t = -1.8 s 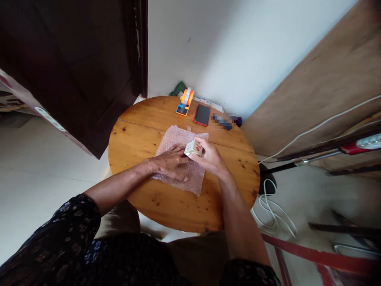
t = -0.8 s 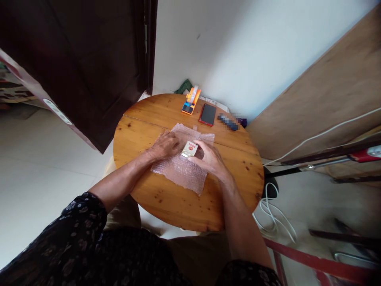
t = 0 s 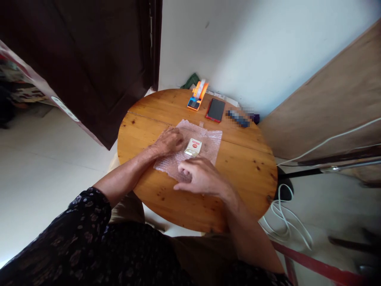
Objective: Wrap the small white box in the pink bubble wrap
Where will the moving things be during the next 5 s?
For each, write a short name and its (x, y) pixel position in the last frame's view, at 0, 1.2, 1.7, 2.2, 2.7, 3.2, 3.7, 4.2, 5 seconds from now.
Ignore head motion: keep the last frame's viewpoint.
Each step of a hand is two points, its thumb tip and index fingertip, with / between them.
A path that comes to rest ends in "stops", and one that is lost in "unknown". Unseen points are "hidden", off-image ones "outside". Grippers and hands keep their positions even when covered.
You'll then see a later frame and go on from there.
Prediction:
pink bubble wrap sheet: (190, 152) (197, 145) (197, 145) (190, 156) (190, 156) (190, 156) (190, 156) (190, 154) (196, 147)
left hand: (182, 143)/(181, 146) (192, 141)/(182, 141) (188, 138)/(181, 139) (189, 125)/(186, 145) (182, 150)/(194, 137) (182, 149)/(193, 139) (183, 144)/(191, 137) (183, 150)/(193, 148) (191, 150)/(190, 147)
right hand: (175, 186)/(182, 177) (205, 146)/(205, 138) (209, 140)/(208, 137) (207, 143)/(207, 141) (192, 159)/(190, 147) (191, 157)/(190, 146) (194, 163)/(195, 157) (195, 179)/(194, 182) (208, 153)/(206, 154)

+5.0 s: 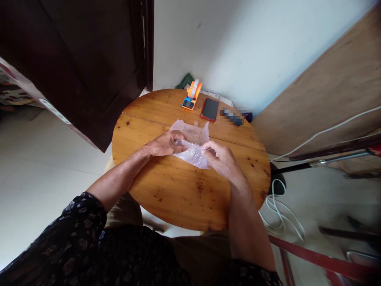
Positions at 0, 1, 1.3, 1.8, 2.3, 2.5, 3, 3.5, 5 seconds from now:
pink bubble wrap sheet: (191, 146) (190, 145) (188, 144) (188, 143) (184, 142) (183, 141) (185, 140) (189, 141) (197, 145)
left hand: (187, 150)/(185, 147) (183, 147)/(180, 143) (182, 147)/(184, 142) (182, 146)/(183, 143) (171, 142)/(173, 139) (172, 140)/(169, 136) (169, 141)/(167, 138) (176, 141)/(176, 139) (191, 148)/(193, 148)
right hand: (203, 152)/(201, 153) (201, 151)/(200, 143) (200, 150)/(194, 143) (190, 149)/(187, 150) (187, 154)/(184, 149) (187, 154)/(182, 146) (187, 153)/(181, 146) (187, 153)/(182, 146) (205, 148)/(201, 147)

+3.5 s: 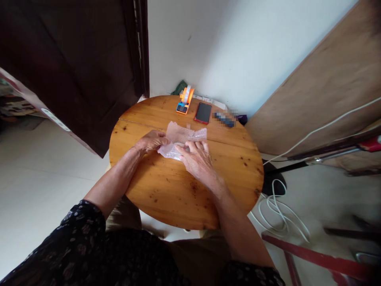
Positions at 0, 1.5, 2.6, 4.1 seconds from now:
pink bubble wrap sheet: (182, 142) (191, 146) (192, 146) (187, 143)
left hand: (171, 144)/(170, 141) (185, 150)/(187, 150) (184, 151)/(187, 150) (187, 149)/(182, 147)
right hand: (182, 154)/(177, 148) (198, 149)/(195, 149) (196, 150)/(199, 151) (185, 154)/(187, 130)

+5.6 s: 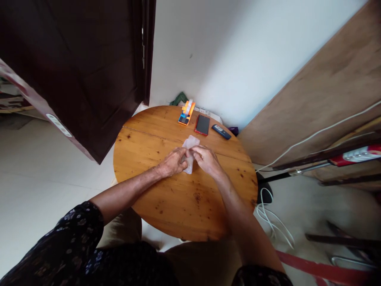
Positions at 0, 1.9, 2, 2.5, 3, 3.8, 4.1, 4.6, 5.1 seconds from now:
pink bubble wrap sheet: (189, 153) (190, 155) (190, 155) (191, 153) (190, 154) (190, 152) (189, 155) (187, 164) (186, 166)
left hand: (184, 163)/(188, 157) (183, 165)/(192, 160) (184, 165)/(192, 160) (184, 165)/(193, 161) (184, 165)/(192, 158) (185, 163)/(190, 157) (185, 161)/(182, 148) (185, 165)/(185, 159) (182, 171)/(188, 162)
right hand: (195, 154)/(188, 153) (196, 143)/(198, 140) (194, 143)/(197, 140) (195, 145)/(197, 134) (190, 145)/(191, 137) (192, 141)/(194, 130) (192, 147)/(194, 136) (190, 164)/(186, 148) (188, 168)/(183, 150)

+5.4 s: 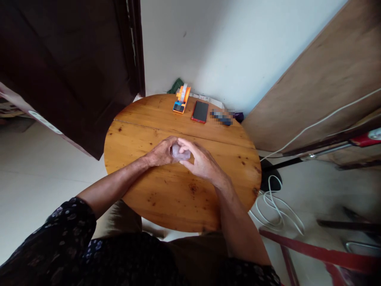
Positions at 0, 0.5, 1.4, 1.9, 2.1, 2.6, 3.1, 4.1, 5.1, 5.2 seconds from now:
left hand: (180, 158)/(180, 147) (182, 148)/(183, 149) (182, 155)/(182, 150) (183, 153)/(182, 151) (182, 151)/(182, 150) (179, 151)/(182, 149) (179, 150)/(180, 150) (172, 144)/(174, 141) (175, 144)/(176, 137) (175, 145)/(177, 138)
right hand: (183, 160)/(176, 138) (181, 157)/(185, 130) (187, 142)/(188, 133) (187, 145)/(184, 139) (187, 146)/(183, 140) (185, 149)/(176, 142) (185, 149)/(178, 147) (190, 149)/(189, 133) (188, 150)/(186, 132) (188, 150)/(186, 133)

